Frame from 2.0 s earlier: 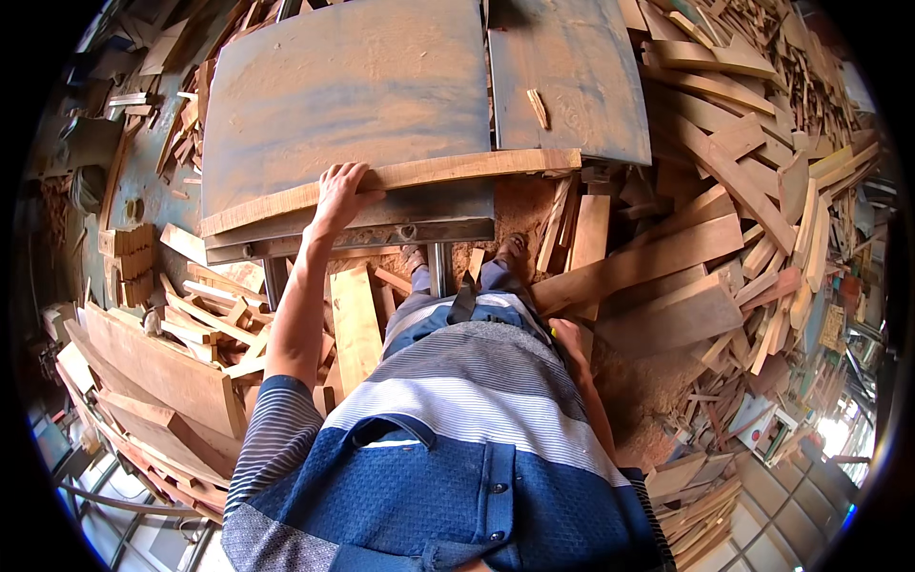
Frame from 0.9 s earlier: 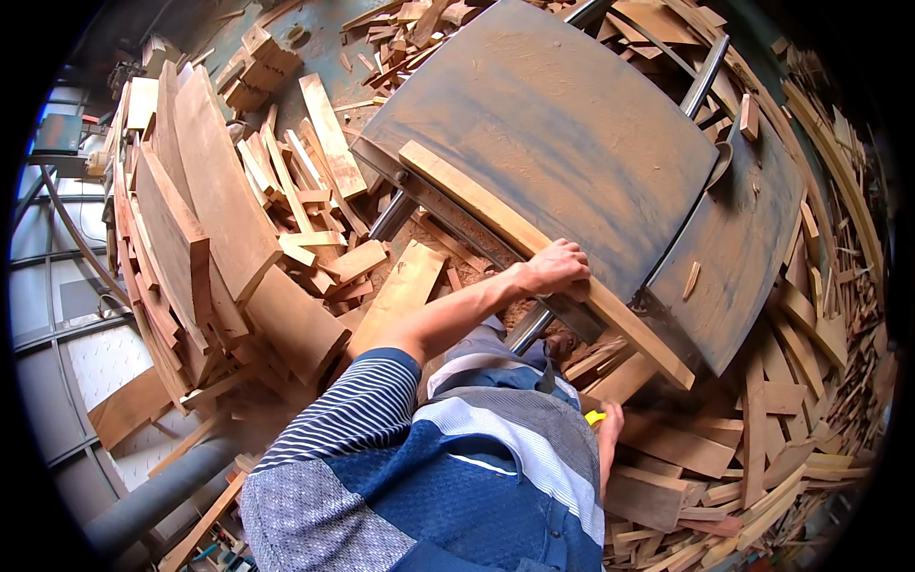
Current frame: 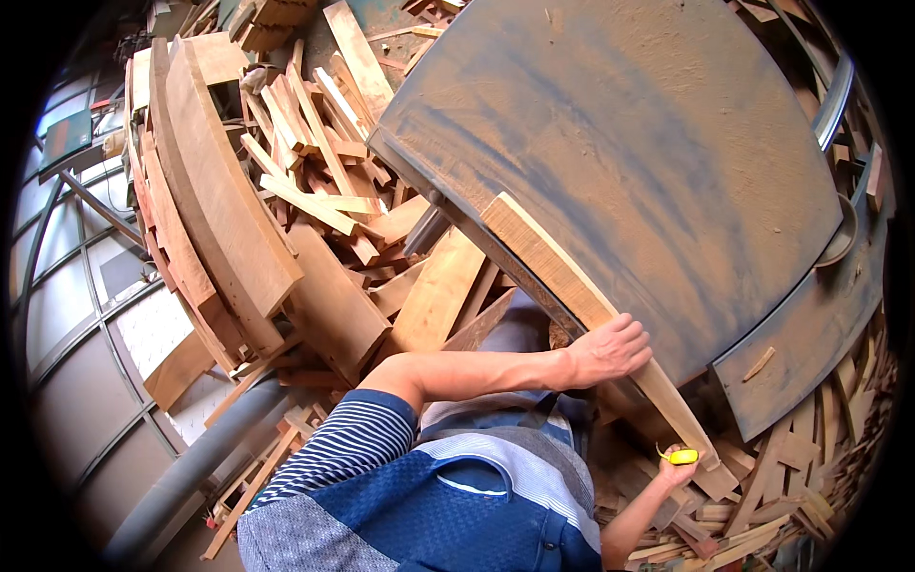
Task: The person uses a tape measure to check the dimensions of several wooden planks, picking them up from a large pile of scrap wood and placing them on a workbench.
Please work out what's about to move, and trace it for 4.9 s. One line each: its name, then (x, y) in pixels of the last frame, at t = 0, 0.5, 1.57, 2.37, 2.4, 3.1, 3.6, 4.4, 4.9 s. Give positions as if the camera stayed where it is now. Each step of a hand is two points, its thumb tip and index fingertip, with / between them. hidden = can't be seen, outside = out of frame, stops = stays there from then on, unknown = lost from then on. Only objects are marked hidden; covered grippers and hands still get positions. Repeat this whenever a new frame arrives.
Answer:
long pale wooden plank: (612, 329) (604, 332) (584, 320) (619, 326) (626, 329) (781, 239) (796, 134) (703, 184) (630, 238)
short pale wooden offcut: hidden hidden hidden hidden hidden hidden (822, 280) (731, 432) hidden
yellow tape measure: (683, 458) (677, 455) (673, 456) (662, 456) (665, 458) (781, 385) (810, 349) (662, 470) (813, 471)
sliding metal saw table: (622, 172) (622, 172) (622, 172) (671, 171) (674, 169) (760, 81) (784, 45) (738, 80) (669, 93)
left hand: (626, 361)/(634, 350) (614, 359)/(625, 344) (602, 338)/(608, 326) (579, 298)/(595, 272) (581, 295)/(597, 268) (704, 164)/(721, 128) (753, 113)/(765, 83) (685, 205)/(702, 160) (630, 252)/(660, 215)
right hand: (706, 449)/(691, 449) (702, 450)/(685, 449) (699, 449)/(680, 445) (684, 438)/(709, 436) (686, 438)/(714, 436) (792, 362)/(811, 354) (823, 322)/(834, 321) (696, 453)/(690, 449) unknown

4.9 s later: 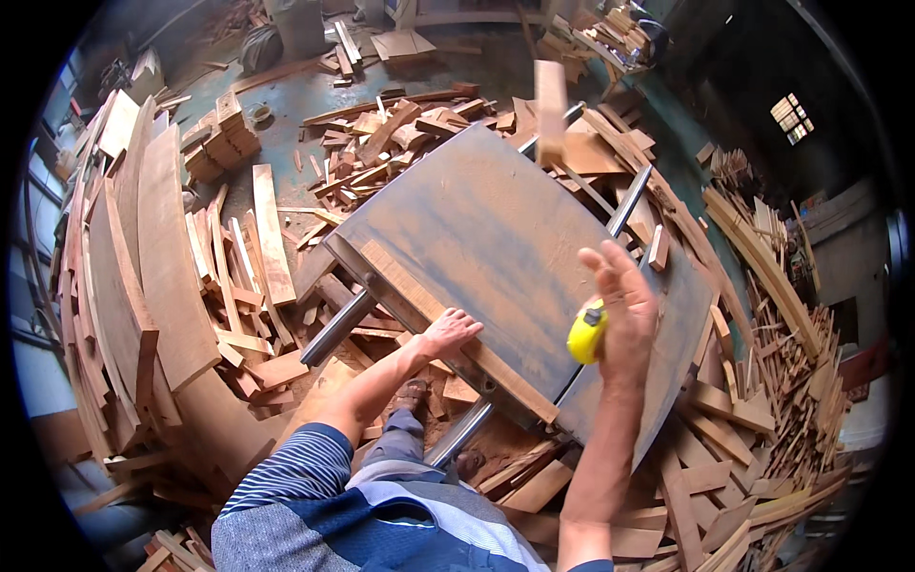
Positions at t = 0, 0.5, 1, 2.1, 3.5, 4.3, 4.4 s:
long pale wooden plank: (457, 336) (445, 340) (427, 324) (252, 228) hidden hidden hidden
yellow tape measure: (588, 332) (516, 504) hidden hidden hidden hidden hidden
sliding metal saw table: (479, 250) (478, 272) (475, 272) (475, 272) (503, 280) (522, 276) (522, 276)
left hand: (463, 357)/(479, 327) (458, 349)/(460, 343) (450, 362)/(450, 333) (378, 264)/(373, 254) (493, 392)/(484, 382) (557, 493)/(567, 482) (565, 503)/(574, 494)
right hand: (609, 268)/(606, 249) (512, 478)/(514, 472) (508, 514)/(506, 513) (515, 517)/(512, 517) (437, 565)/(431, 561) stops

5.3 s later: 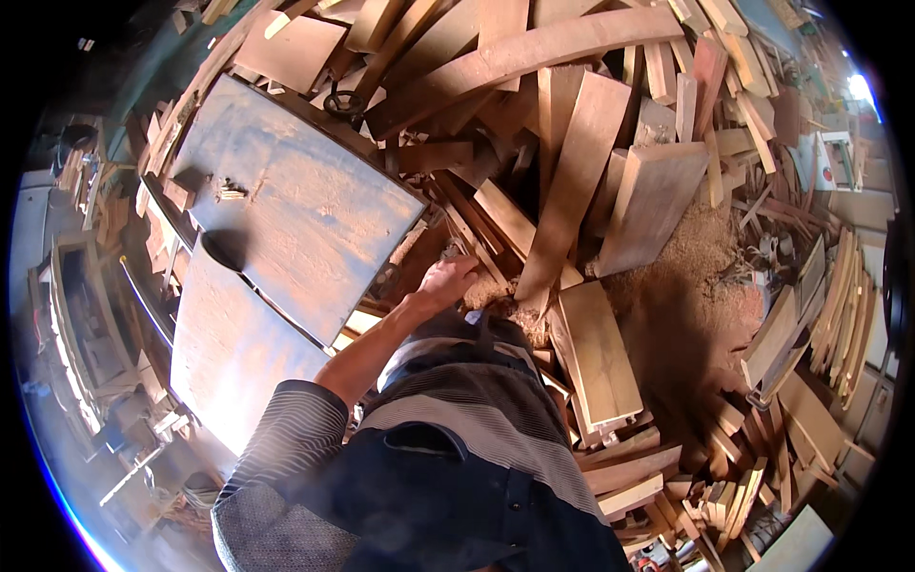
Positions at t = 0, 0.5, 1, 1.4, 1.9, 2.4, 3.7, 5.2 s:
yellow tape measure: hidden hidden hidden hidden (563, 361) (528, 206) (606, 93) (668, 341)
wide reddish wooden plank: (522, 54) (522, 54) (522, 54) (522, 54) (522, 54) (522, 54) (532, 63) (336, 344)
left hand: (476, 277)/(474, 264) (491, 311)/(489, 300) (491, 333)/(484, 326) (495, 331)/(494, 319) (451, 198)/(449, 195) (444, 198)/(443, 193) (445, 198)/(443, 193) (302, 370)/(311, 337)
right hand: (537, 387)/(537, 388) (541, 390)/(539, 393) (534, 393)/(532, 396) (530, 394)/(526, 394) (566, 338)/(565, 334) (519, 176)/(517, 179) (609, 64)/(609, 67) (676, 301)/(654, 292)

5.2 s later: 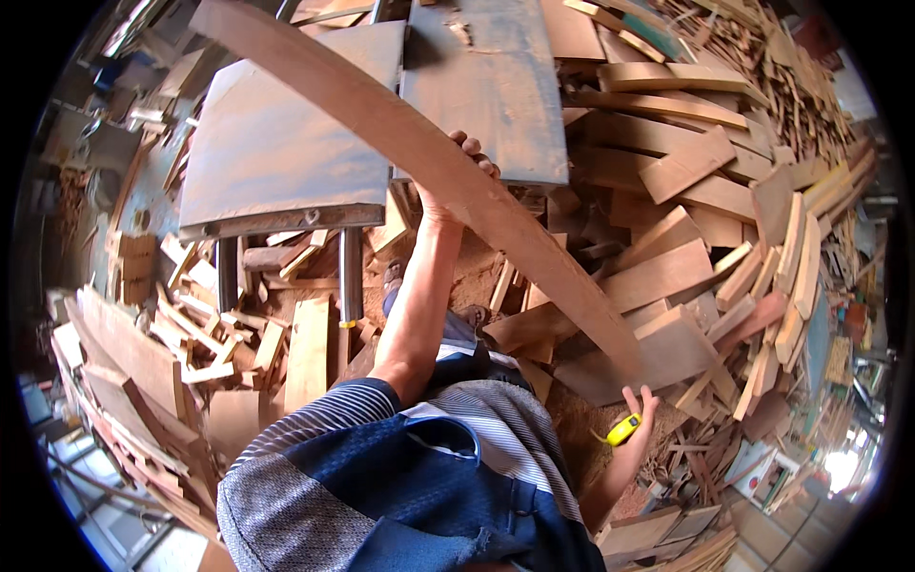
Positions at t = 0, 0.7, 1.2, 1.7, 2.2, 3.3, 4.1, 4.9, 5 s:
yellow tape measure: (623, 429) (622, 364) (606, 367) (614, 257) (561, 247) (543, 293) (565, 242) (574, 258) (567, 279)
wide reddish wooden plank: (443, 172) (396, 243) (384, 217) (408, 180) (386, 186) (379, 179) stops
left hand: (407, 149)/(458, 139) (306, 204)/(305, 186) (300, 183)/(299, 163) (382, 202)/(399, 207) (334, 291)/(338, 300) (359, 191)/(358, 196) (360, 183)/(351, 188) (359, 204)/(358, 205) (347, 216)/(349, 216)
right hand: (657, 400)/(640, 387) (646, 316)/(621, 322) (638, 317)/(611, 318) (623, 203)/(611, 214) (558, 204)/(554, 218) (535, 263)/(537, 264) (566, 215)/(566, 219) (574, 228)/(574, 231) (564, 250)/(563, 249)

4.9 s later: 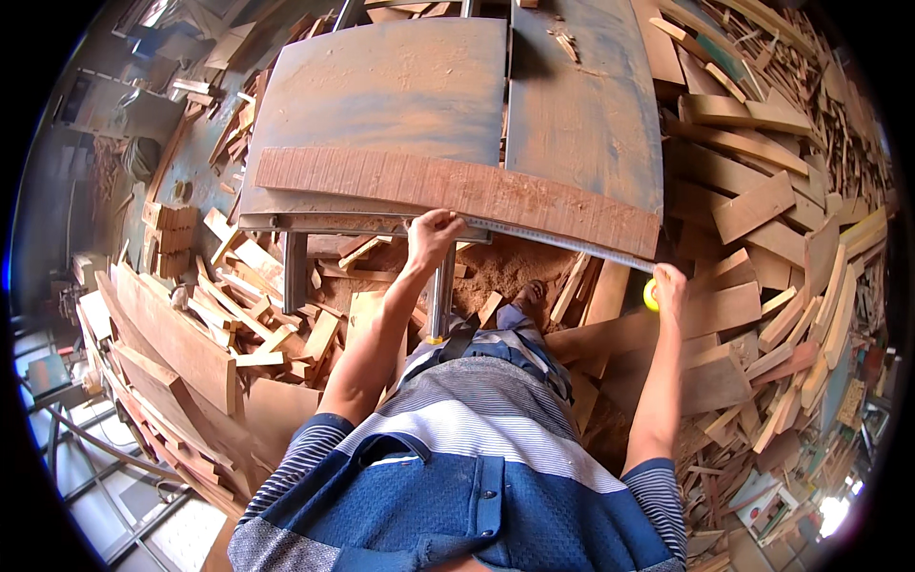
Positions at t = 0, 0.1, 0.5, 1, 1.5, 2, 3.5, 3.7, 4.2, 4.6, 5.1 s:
yellow tape measure: (652, 295) (644, 314) (558, 319) (449, 258) (554, 239) (544, 242) stops
left hand: (461, 222)/(457, 221) (448, 234)/(448, 232) (354, 224)/(361, 227) (320, 179)/(328, 184) (350, 187)/(349, 204) (361, 193)/(352, 204) stops
right hand: (656, 266)/(654, 268) (646, 287)/(643, 285) (551, 289)/(548, 287) (431, 226)/(439, 225) (547, 207)/(556, 212) (540, 211)/(548, 215) stops

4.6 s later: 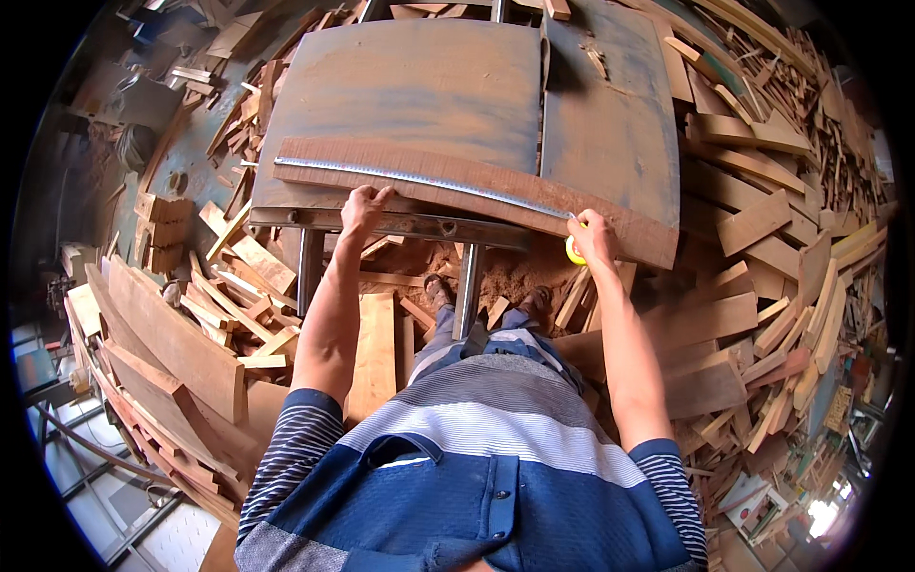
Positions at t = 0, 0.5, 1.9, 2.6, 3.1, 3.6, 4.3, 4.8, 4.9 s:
yellow tape measure: (575, 250) (575, 248) (570, 291) (574, 370) (580, 340) (611, 215) (593, 262) (561, 285) (550, 289)
wide reddish wooden plank: (479, 186) (479, 186) (479, 186) (490, 181) (495, 159) stops
left hand: (392, 189)/(378, 202) (393, 187)/(378, 200) (403, 204)/(393, 190) (431, 199)/(451, 156) (445, 154)/(446, 137) (442, 166)/(439, 140) stops
right hand: (572, 220)/(579, 222) (574, 220)/(579, 221) (547, 266)/(543, 266) (579, 342)/(569, 341) (594, 312)/(583, 310) (619, 189)/(611, 194) (605, 231)/(592, 237) (573, 255)/(561, 259) (566, 258)/(555, 262)

